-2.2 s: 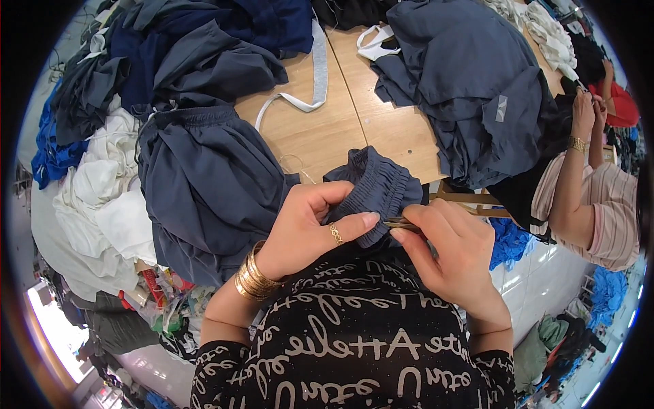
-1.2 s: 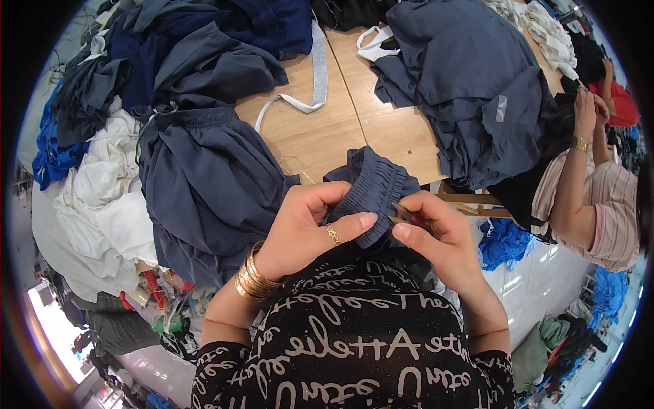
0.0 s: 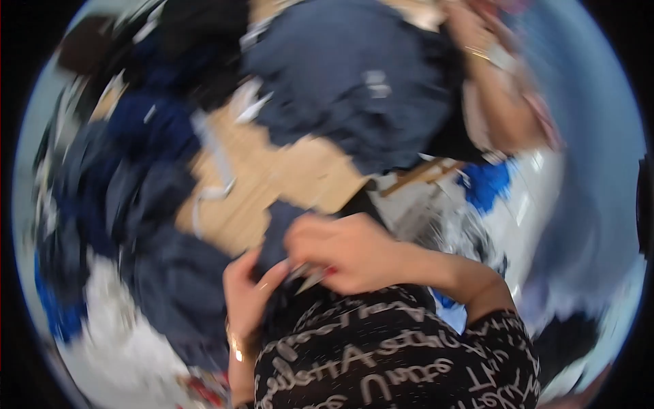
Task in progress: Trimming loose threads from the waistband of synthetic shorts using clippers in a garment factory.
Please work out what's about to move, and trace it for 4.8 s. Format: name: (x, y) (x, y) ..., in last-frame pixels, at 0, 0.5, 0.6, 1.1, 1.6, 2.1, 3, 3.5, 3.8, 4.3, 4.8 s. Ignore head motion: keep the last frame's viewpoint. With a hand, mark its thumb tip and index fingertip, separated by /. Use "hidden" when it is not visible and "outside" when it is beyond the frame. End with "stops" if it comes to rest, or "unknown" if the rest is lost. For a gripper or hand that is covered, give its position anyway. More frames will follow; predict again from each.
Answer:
dark gray shorts: (284, 235) (281, 251) (276, 253) (293, 249) (291, 248) (307, 238) (228, 209) (250, 172) stops
red-handled thread clippers: (315, 276) (325, 244) (318, 245) (355, 180) (337, 213) (325, 212) (268, 144) hidden hidden hidden hidden
left hand: (284, 267)/(277, 257) (288, 278)/(289, 263) (282, 280)/(283, 267) (254, 282)/(260, 267) (235, 272)/(241, 259) (240, 274)/(251, 258) (129, 183)/(131, 177) (183, 107)/(170, 113) (275, 108)/(258, 82) (322, 183)/(333, 149) (344, 193)/(345, 166)
right hand: (314, 268)/(300, 259) (301, 264)/(305, 265) (297, 268)/(303, 269) (340, 187)/(346, 186) (324, 222)/(334, 211) (314, 218)/(322, 211) (284, 151)/(272, 130) (358, 168)/(357, 151) (398, 211)/(400, 203) (394, 229)/(394, 225) (361, 143)/(360, 155)

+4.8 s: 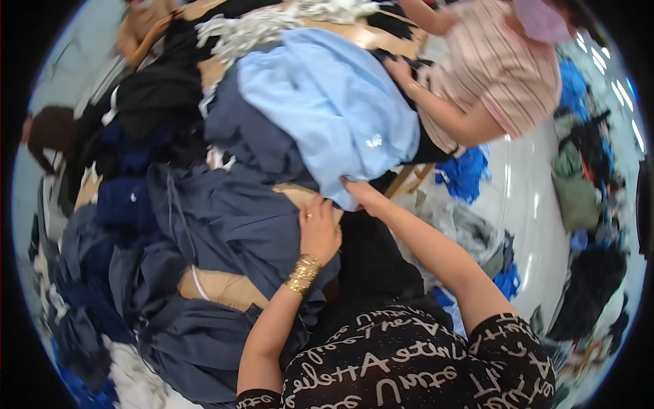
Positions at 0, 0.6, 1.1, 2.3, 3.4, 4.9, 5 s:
bundle of light blue shorts: (485, 311) (485, 311) (485, 311) (473, 314) (300, 209) (268, 211) (267, 208)
white fabric tie strip: hidden hidden hidden (470, 323) (350, 199) (250, 200) (246, 199)
left hand: (335, 226)/(329, 201) (341, 224)/(336, 199) (301, 228)/(293, 202) (314, 206)/(318, 181) (268, 188)/(300, 184) unknown
right hand: (338, 176)/(341, 187) (351, 173)/(357, 187) (335, 199)/(337, 195) (480, 334)/(480, 339) (445, 230)/(452, 218) (304, 233)/(289, 217) (313, 229)/(295, 214)

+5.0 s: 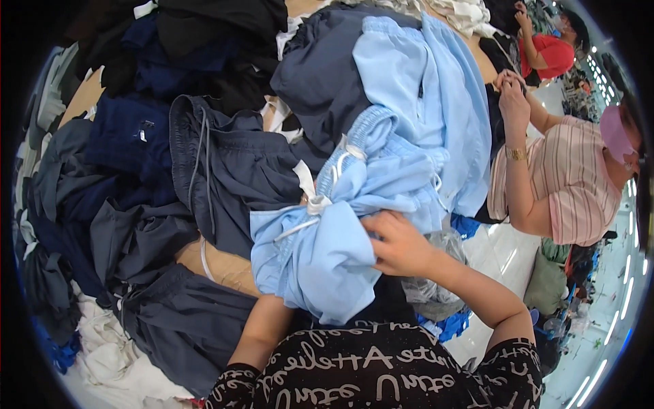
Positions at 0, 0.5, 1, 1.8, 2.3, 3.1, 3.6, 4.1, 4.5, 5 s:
light blue drawstring shorts: (424, 92) (424, 92) (424, 92) (433, 107) (423, 157) (412, 153) (415, 151) (452, 161) (464, 171) (567, 260)
bundle of light blue shorts: (337, 225) (336, 249) (369, 278) (359, 274) stops
white fabric tie strip: (315, 201) (315, 205) (304, 210) (282, 221) stops
right hand: (370, 260)/(362, 240) (406, 249)/(410, 234) (370, 232)/(375, 219) (474, 75)/(467, 69) (446, 220)/(438, 212) (460, 168)/(457, 160) (461, 166)/(453, 159) (531, 175)/(524, 164) (538, 182)/(537, 169) (604, 182)/(612, 157)

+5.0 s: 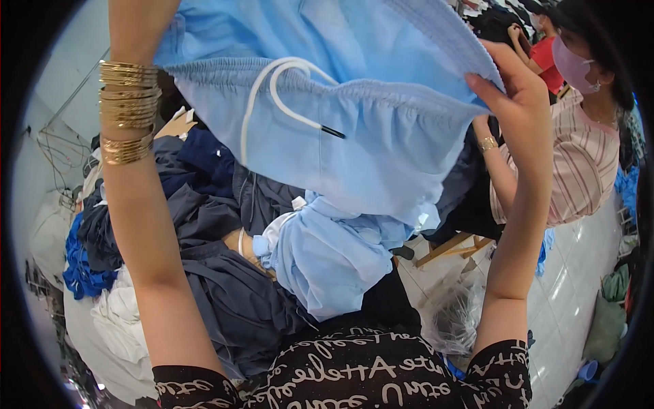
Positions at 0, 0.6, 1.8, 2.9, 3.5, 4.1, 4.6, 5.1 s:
light blue drawstring shorts: (337, 107) (326, 183) (336, 186) (354, 154) (364, 157) (389, 141) (377, 154) (377, 154)
bundle of light blue shorts: (327, 258) (327, 258) (327, 258) (327, 258) (327, 258) (333, 242) (324, 244) (317, 246)
white fabric tie strip: (291, 211) (291, 211) (291, 211) (291, 211) (291, 211) (291, 211) (280, 224) hidden
left hand: outside (250, 140)/(256, 142) (307, 238)/(307, 223) (323, 90)/(319, 96) (300, 193)/(296, 190) (346, 175)/(335, 165) (307, 230)/(304, 230) (320, 181)/(313, 178)
right hand: (471, 77)/(467, 55) (329, 244)/(324, 225) (380, 202)/(373, 182) (395, 163)/(404, 127) (374, 196)/(368, 186) (372, 137)/(376, 115) (363, 160)/(363, 158) (331, 207)/(331, 195)

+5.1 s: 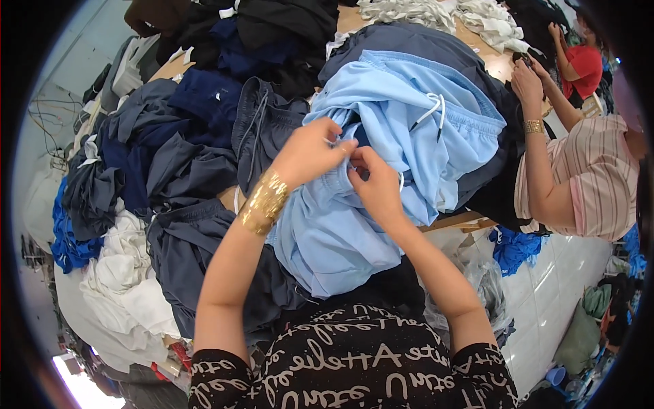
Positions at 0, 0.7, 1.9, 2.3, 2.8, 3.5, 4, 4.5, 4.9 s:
bundle of light blue shorts: (332, 220) (328, 207) (317, 214) (316, 219) (323, 223) (325, 224) (321, 225) (328, 218) (302, 222)
left hand: (340, 139)/(329, 135) (287, 130)/(305, 128) (272, 159)/(277, 167) (291, 163)/(299, 168) (307, 169)/(298, 125) (304, 143)/(312, 131) (309, 143)/(315, 127) (321, 191)/(298, 130) (260, 199)/(279, 193)
right hand: (348, 172)/(350, 157) (349, 201)/(351, 193) (395, 174)/(388, 158) (352, 178)/(371, 142) (355, 139)/(343, 146) (379, 226)/(370, 223) (352, 223)/(351, 212) (350, 202)/(352, 193) (335, 232)/(331, 218)

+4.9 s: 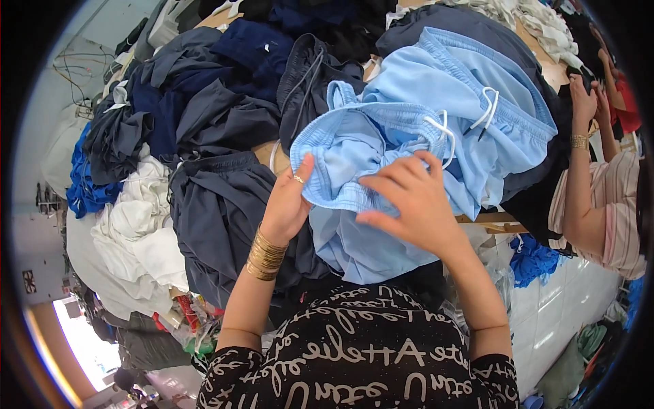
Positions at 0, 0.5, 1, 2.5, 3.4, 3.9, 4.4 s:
bundle of light blue shorts: (363, 184) (368, 182) (375, 181) (385, 185) (398, 195) (356, 198) (363, 199)
white fabric tie strip: hidden hidden hidden (327, 166) (408, 220) (348, 178) (382, 156)
left hand: (307, 155)/(327, 153) (291, 136)/(326, 125) (329, 168)/(350, 156) (374, 195)/(385, 162) (417, 264)/(429, 235) (365, 207)/(355, 179) (363, 211)/(355, 196)
right hand: (382, 203)/(382, 188) (374, 223)/(382, 213) (388, 200)/(392, 195) (393, 194)/(403, 164) (516, 125)/(489, 104) (388, 187)/(382, 175) (457, 100)/(446, 108)

